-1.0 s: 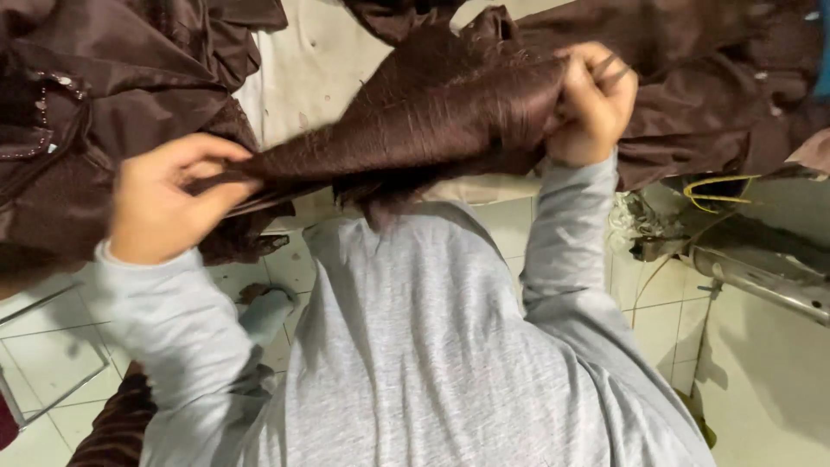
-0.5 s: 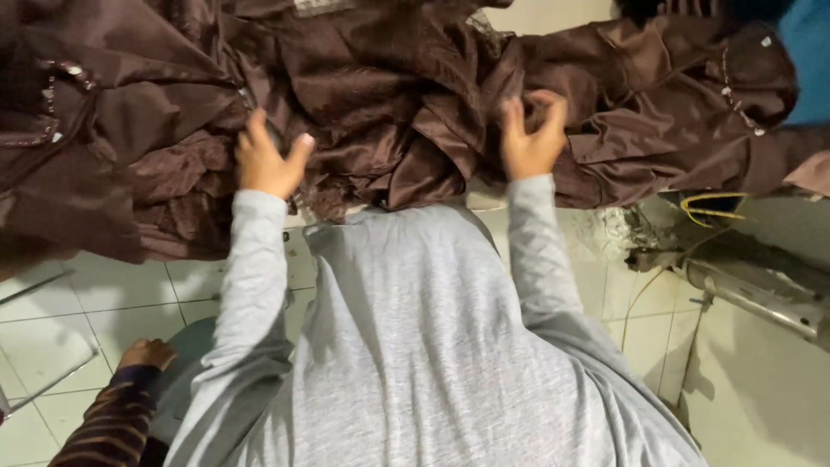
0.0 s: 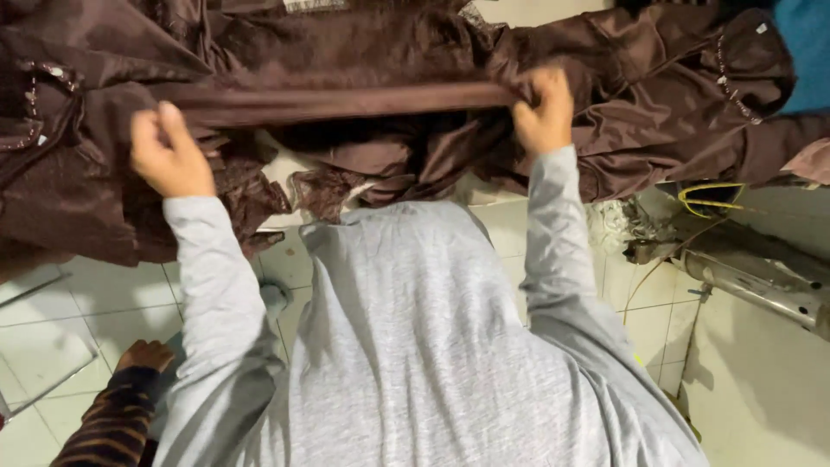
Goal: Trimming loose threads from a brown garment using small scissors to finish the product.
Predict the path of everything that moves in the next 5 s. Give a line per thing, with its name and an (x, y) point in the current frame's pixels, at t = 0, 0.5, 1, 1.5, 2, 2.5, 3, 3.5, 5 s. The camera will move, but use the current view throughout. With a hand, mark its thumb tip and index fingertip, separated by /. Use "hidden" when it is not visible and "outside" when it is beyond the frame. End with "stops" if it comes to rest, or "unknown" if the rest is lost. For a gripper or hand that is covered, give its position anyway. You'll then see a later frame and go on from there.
brown satin garment: (370, 110) (320, 104) (350, 102) (363, 107) (340, 114) (366, 97) (372, 98) (372, 100) (377, 116)
small red-handled scissors: (549, 92) (576, 80) (456, 170) (550, 132) (453, 111) (467, 138) (476, 138) hidden (618, 110)
left hand: (169, 105)/(176, 123) (61, 190)/outside (399, 152)/(400, 131) (246, 85)/(254, 98) (263, 135)/(270, 150) (425, 127)/(423, 106) (420, 125)/(423, 142) (420, 151)/(421, 150) (420, 192)/(385, 208)
right hand: (526, 102)/(521, 80) (558, 60)/(565, 82) (445, 177)/(453, 172) (512, 128)/(511, 116) (424, 107)/(430, 110) (448, 139)/(442, 138) (450, 137)/(446, 143) (430, 165)/(440, 147) (608, 74)/(605, 103)

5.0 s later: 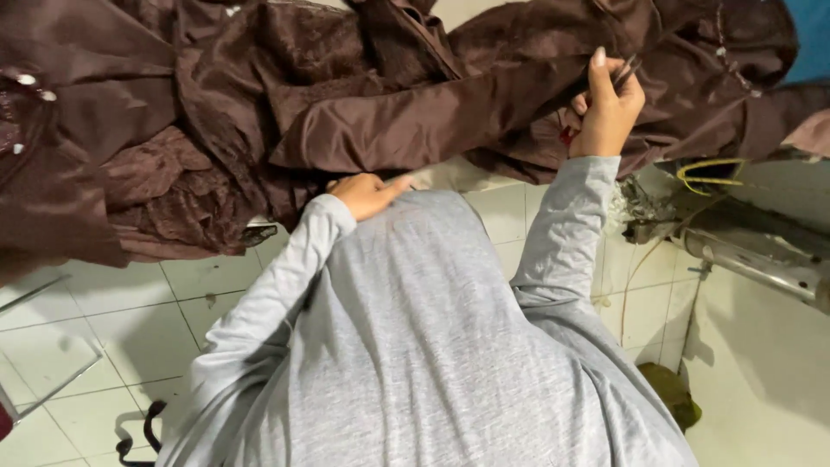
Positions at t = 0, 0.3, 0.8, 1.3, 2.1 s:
brown satin garment: (363, 104) (356, 100) (352, 102) (343, 100) (330, 110)
small red-handled scissors: (612, 86) (626, 75) (523, 131) (417, 189) hidden
left hand: (412, 181)/(378, 199) (388, 155)/(388, 152) (329, 140)/(316, 167) (337, 130)/(339, 132) (373, 151)/(370, 139)
right hand: (601, 48)/(599, 79) (613, 43)/(608, 71) (572, 82)/(586, 76) (386, 167)/(380, 165) (432, 168)/(413, 131)

